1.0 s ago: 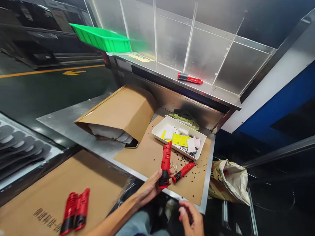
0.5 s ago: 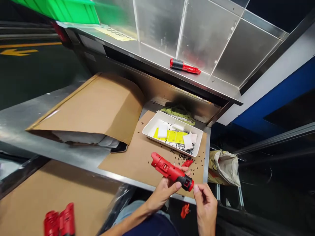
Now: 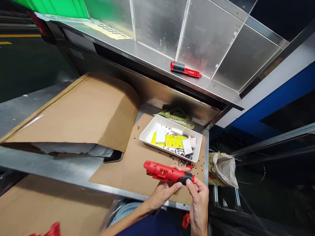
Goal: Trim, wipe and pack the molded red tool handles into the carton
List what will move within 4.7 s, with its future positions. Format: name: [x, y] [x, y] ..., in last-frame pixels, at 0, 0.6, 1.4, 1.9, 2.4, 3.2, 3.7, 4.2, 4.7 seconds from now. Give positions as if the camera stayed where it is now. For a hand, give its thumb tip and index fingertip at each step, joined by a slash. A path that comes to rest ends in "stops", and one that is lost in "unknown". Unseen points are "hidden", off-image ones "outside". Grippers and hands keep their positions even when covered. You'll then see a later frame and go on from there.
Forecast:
red tool handle with black grip: [169, 174] [162, 159] [158, 146] [155, 148] [146, 144] [140, 156] [142, 143] stops
red tool handle with black grip: [188, 168] [188, 168] [188, 168] [188, 168] [188, 168] [182, 175] [167, 169] [158, 163] [156, 179]
left hand: [182, 182]/[187, 170] [179, 171]/[183, 160] [167, 157]/[172, 150] [170, 160]/[178, 153] [159, 152]/[167, 149] [148, 160]/[143, 166] [168, 181]/[177, 166] [170, 171]/[178, 164] [175, 180]/[177, 171]
right hand: [187, 180]/[183, 178] [184, 168]/[180, 171] [188, 167]/[185, 170] [173, 165]/[174, 163] [182, 167]/[185, 167] [173, 182]/[176, 192] [173, 187]/[179, 178] [174, 172]/[172, 175] [177, 172]/[176, 179]

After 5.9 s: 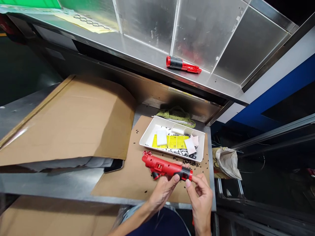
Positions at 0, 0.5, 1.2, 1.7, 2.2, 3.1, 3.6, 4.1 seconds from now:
red tool handle with black grip: [167, 168] [171, 173] [168, 179] [173, 166] [170, 169] [173, 174] [171, 165] [173, 169]
left hand: [178, 175]/[182, 162] [184, 181]/[187, 169] [187, 181]/[187, 173] [177, 168]/[182, 159] [181, 176]/[186, 165] [186, 181]/[191, 170] [179, 170]/[183, 164] [175, 170]/[180, 166]
right hand: [188, 180]/[185, 180] [188, 181]/[186, 184] [190, 180]/[189, 182] [206, 179]/[206, 189] [188, 180]/[186, 182] [191, 179]/[187, 181] [194, 185]/[193, 180] [192, 188]/[193, 184]

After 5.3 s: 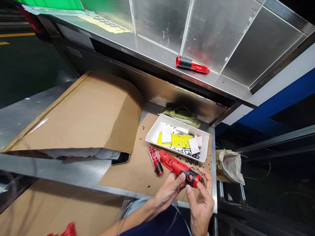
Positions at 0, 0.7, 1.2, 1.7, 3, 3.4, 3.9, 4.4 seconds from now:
red tool handle with black grip: [180, 168] [179, 168] [177, 172] [175, 171] [182, 170] [183, 173] [183, 174] [180, 178]
left hand: [185, 174]/[189, 164] [187, 177]/[190, 168] [194, 182]/[196, 173] [192, 181]/[193, 172] [191, 181]/[194, 173] [195, 186]/[196, 176] [196, 187]/[198, 179] [199, 188]/[199, 180]
right hand: [188, 186]/[187, 181] [192, 184]/[190, 177] [196, 182]/[194, 176] [196, 179]/[195, 170] [204, 187]/[197, 182] [199, 186]/[195, 177] stops

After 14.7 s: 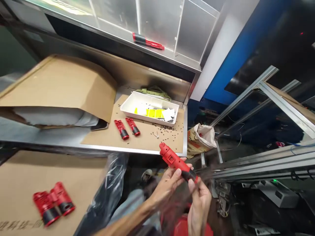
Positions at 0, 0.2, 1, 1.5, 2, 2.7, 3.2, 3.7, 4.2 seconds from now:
red tool handle with black grip: [179, 164] [164, 148] [150, 115] [143, 108] [146, 108] [152, 118] [153, 120] [149, 121] [148, 122]
left hand: [183, 169]/[186, 159] [166, 149]/[173, 144] [149, 113]/[159, 116] [142, 105]/[151, 109] [144, 103]/[153, 110] [147, 106]/[157, 117] [149, 111]/[157, 123] [147, 112]/[154, 121] [147, 113]/[153, 127]
right hand: [190, 181]/[186, 188] [176, 158]/[174, 162] [157, 119]/[159, 122] [154, 113]/[155, 119] [154, 113]/[154, 116] [167, 114]/[169, 115] [169, 111]/[172, 110] [166, 111]/[168, 111] [164, 110]/[167, 112]

